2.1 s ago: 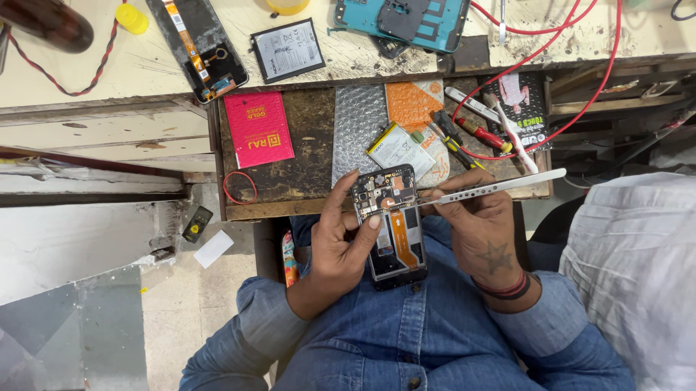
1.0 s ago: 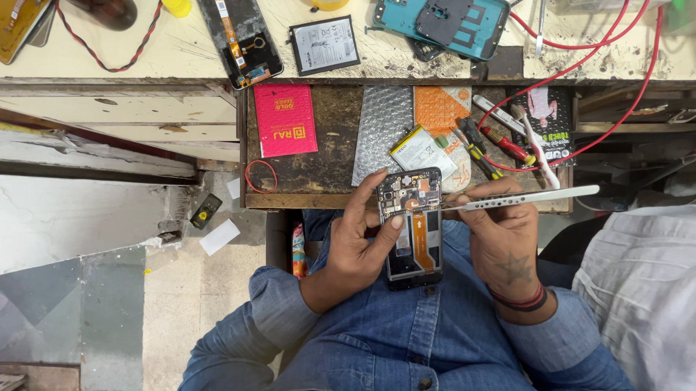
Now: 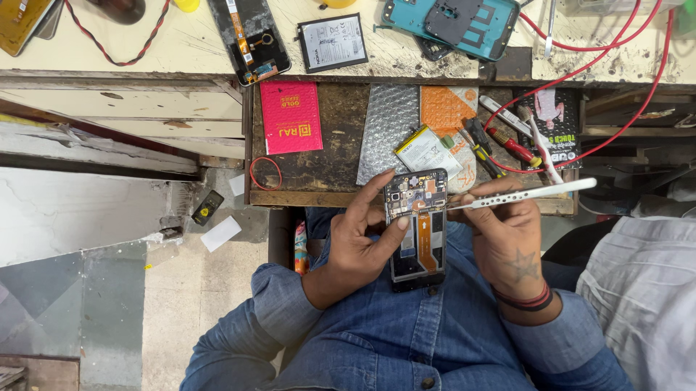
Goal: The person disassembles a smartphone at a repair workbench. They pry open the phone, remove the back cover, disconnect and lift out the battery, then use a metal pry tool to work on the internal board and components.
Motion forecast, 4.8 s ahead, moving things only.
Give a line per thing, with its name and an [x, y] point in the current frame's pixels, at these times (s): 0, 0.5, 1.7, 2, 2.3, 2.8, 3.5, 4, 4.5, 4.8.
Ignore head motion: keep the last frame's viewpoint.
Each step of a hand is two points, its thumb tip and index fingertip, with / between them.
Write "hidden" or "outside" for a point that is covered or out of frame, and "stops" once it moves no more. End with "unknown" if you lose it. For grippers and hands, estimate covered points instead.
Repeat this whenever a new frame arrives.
long perforated metal tweezers: [518, 195] [521, 198] [542, 218] [538, 233] [538, 234] [547, 185] [541, 248] [540, 211] [535, 253] [513, 285]
right hand: [472, 202]/[478, 195] [472, 205]/[479, 197] [473, 198]/[484, 191] [468, 198]/[482, 196] [468, 198]/[474, 196] [481, 188]/[487, 185] [469, 208]/[483, 207] [473, 204]/[485, 199] [465, 218]/[479, 219] [456, 227]/[473, 222]

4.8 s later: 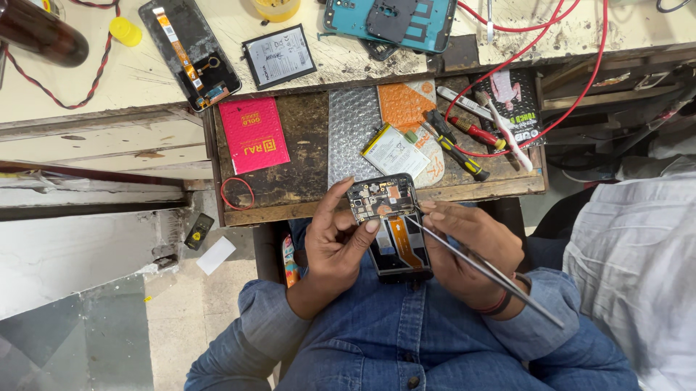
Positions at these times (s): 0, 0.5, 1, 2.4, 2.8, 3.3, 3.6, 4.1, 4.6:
opened black smartphone with exposed circuit board: [391, 227] [392, 228] [394, 228] [394, 227] [394, 227] [388, 222] [379, 228] [359, 278] [357, 284]
long perforated metal tweezers: [485, 272] [501, 206] [500, 193] [484, 176] [480, 175] [519, 197] [516, 217] [481, 254] [473, 257]
left hand: [373, 224]/[348, 178] [373, 224]/[347, 177] [376, 224]/[352, 179] [376, 222]/[352, 177] [377, 223]/[353, 177] [373, 213]/[349, 166] [372, 214]/[363, 156] [376, 252]/[401, 206] [380, 259]/[401, 222]
right hand: [425, 221]/[439, 215] [439, 208]/[448, 201] [442, 203]/[449, 194] [440, 195]/[442, 186] [441, 193]/[440, 188] [456, 199]/[467, 188] [444, 215]/[450, 208] [412, 255]/[410, 244] [409, 254]/[402, 247]

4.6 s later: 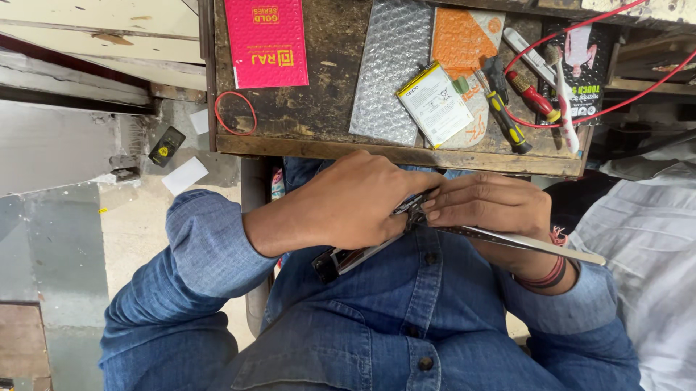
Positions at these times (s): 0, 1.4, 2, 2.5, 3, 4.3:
opened black smartphone with exposed circuit board: [370, 245] [382, 226] [399, 88] [390, 82] [374, 62] [350, 51]
long perforated metal tweezers: [515, 241] [470, 170] [504, 34] [479, 26] [451, 12] outside
left hand: [401, 223]/[433, 186] [374, 229]/[392, 213] [371, 86]/[406, 73] [374, 66]/[396, 55] [349, 56]/[369, 44] [394, 86]/[384, 65]
right hand: [437, 224]/[433, 215] [447, 208]/[427, 197] [455, 87]/[445, 75] [437, 73]/[429, 60] [407, 59]/[405, 46] [403, 40]/[403, 27]

